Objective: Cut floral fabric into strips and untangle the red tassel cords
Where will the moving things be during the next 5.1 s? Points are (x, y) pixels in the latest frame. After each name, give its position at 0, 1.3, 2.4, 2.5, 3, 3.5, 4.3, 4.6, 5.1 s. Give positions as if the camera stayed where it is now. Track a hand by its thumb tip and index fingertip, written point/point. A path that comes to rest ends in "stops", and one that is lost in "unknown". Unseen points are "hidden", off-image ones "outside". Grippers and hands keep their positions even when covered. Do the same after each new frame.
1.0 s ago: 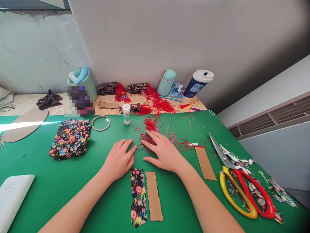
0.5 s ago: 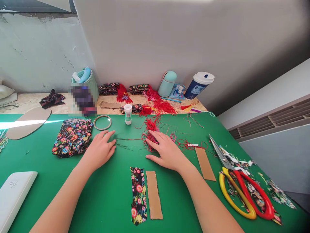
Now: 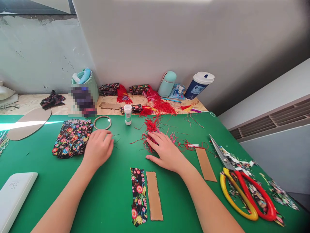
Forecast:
tangle of pink and red cords: (149, 140) (151, 139) (154, 141) (155, 140) (156, 138) (156, 139) (162, 136) (160, 137) (158, 137)
bunch of dark green cords: (114, 138) (106, 140) stops
left hand: (113, 141)/(115, 138) (138, 158)/(139, 143) (122, 144)/(124, 145) (129, 146)/(132, 145) (155, 150)/(158, 147) (148, 137)/(153, 134) (156, 132)/(161, 129) (155, 148)/(155, 146) (154, 142)/(155, 144)
right hand: (148, 155)/(146, 140) (150, 157)/(148, 141) (164, 140)/(161, 141) (163, 144)/(162, 146) (161, 146)/(161, 150) (160, 144)/(158, 145) (170, 137)/(168, 134) (166, 146)/(163, 147) (160, 145)/(159, 143)

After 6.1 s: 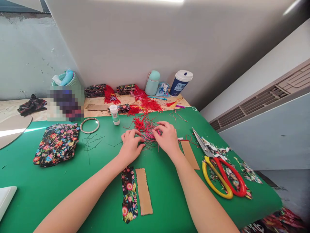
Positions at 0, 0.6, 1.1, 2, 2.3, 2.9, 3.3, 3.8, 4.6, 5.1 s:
bunch of dark green cords: (93, 142) (93, 142) (93, 142) (104, 140) (106, 142) (93, 143) (93, 143) (111, 142) (88, 142) (88, 142)
left hand: (143, 143)/(144, 143) (138, 135)/(141, 137) (137, 125)/(134, 128) (99, 133)/(102, 137) (104, 135)/(108, 136) (140, 142)/(147, 126) (137, 132)/(136, 130) (111, 136)/(114, 134) (115, 133)/(117, 134) (118, 134)/(121, 126)
right hand: (153, 130)/(153, 132) (151, 129)/(148, 128) (145, 138)/(143, 130) (153, 130)/(153, 130) (146, 143)/(143, 144) (143, 134)/(143, 138) (145, 133)/(146, 133) (147, 135)/(148, 136) (147, 136)/(147, 139) (148, 131)/(149, 133)

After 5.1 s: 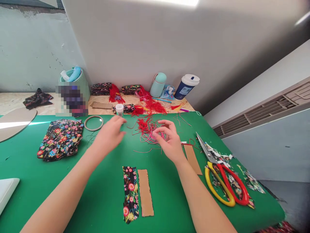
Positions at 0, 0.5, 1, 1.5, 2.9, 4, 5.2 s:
bunch of dark green cords: (92, 138) (92, 138) (110, 141) (111, 141) (112, 141) (95, 140) (95, 140)
left hand: (122, 134)/(126, 126) (132, 135)/(136, 133) (109, 134)/(113, 134) (108, 135)/(110, 134) (110, 135)/(111, 134) (142, 135)/(144, 133) (127, 118)/(128, 122)
right hand: (154, 132)/(154, 134) (150, 138)/(150, 137) (158, 143)/(154, 145) (154, 141)/(154, 145) (148, 133)/(148, 132) (150, 132)/(150, 135) (150, 133)/(149, 130)

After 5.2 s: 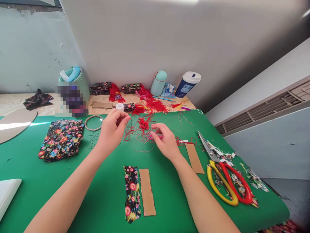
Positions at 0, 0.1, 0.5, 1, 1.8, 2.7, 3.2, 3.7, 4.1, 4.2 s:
bunch of dark green cords: (95, 140) (95, 140) (95, 140) (110, 140) (105, 140) stops
left hand: (128, 117)/(128, 121) (132, 120)/(132, 124) (129, 117)/(129, 121) (100, 128)/(104, 131) (130, 134)/(132, 136) (139, 122)/(139, 121) (147, 136)/(148, 135) (141, 133)/(141, 131) (145, 135)/(148, 137) (144, 133)/(146, 136)
right hand: (151, 133)/(150, 129) (147, 136)/(147, 125) (145, 136)/(144, 128) (160, 125)/(157, 125) (155, 134)/(155, 137) (153, 134)/(151, 137) (148, 139)/(146, 142) stops

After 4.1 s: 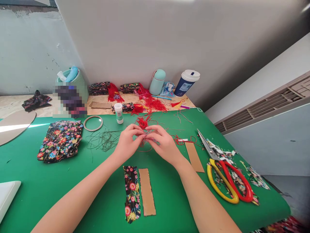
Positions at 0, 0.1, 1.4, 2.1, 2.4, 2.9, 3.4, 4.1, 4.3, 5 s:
tangle of pink and red cords: (146, 137) (147, 137) (154, 134) (151, 134) (150, 135) (148, 135) (153, 134) (155, 135) stops
left hand: (144, 134)/(147, 136) (143, 132)/(145, 135) (90, 127)/(97, 126) (132, 136)/(133, 138) (136, 135)/(140, 132) (137, 136)/(137, 138) (113, 118)/(115, 122) (94, 130)/(94, 136) (91, 130)/(93, 136) (91, 134)/(93, 137)
right hand: (148, 138)/(145, 140) (149, 138)/(145, 140) (163, 126)/(163, 126) (148, 132)/(149, 132) (151, 131)/(150, 133) (148, 134)/(146, 136) (161, 127)/(160, 129) (184, 117)/(184, 117) (193, 116)/(193, 118) (196, 117)/(196, 118)

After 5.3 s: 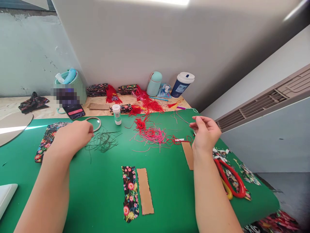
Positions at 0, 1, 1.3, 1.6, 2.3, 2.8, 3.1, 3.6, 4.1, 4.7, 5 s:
tangle of pink and red cords: (153, 135) (153, 135) (153, 135) (152, 135) (152, 136) (159, 133) (154, 132) stops
red tassel: (140, 124) (140, 124) (140, 124) (140, 124) (140, 124) (140, 124) (140, 124) (152, 126) (149, 131) (144, 138) (142, 138)
left hand: (88, 134)/(90, 137) (90, 134)/(91, 139) (91, 135)/(92, 139) (88, 134)/(91, 137) (89, 131)/(92, 136) (90, 131)/(93, 134) (95, 132)/(97, 135) (100, 130)/(100, 130) (143, 135)/(145, 132) (139, 133)/(141, 134) (137, 136)/(141, 135)
right hand: (197, 117)/(197, 117) (272, 136)/(249, 129) (196, 118)/(195, 120) (157, 141)/(153, 132) (159, 133)/(155, 135) (171, 123)/(168, 121) (151, 129)/(143, 122) (156, 123)/(157, 125) (152, 128)/(150, 125) (146, 135)/(144, 134) (144, 139)/(140, 138)

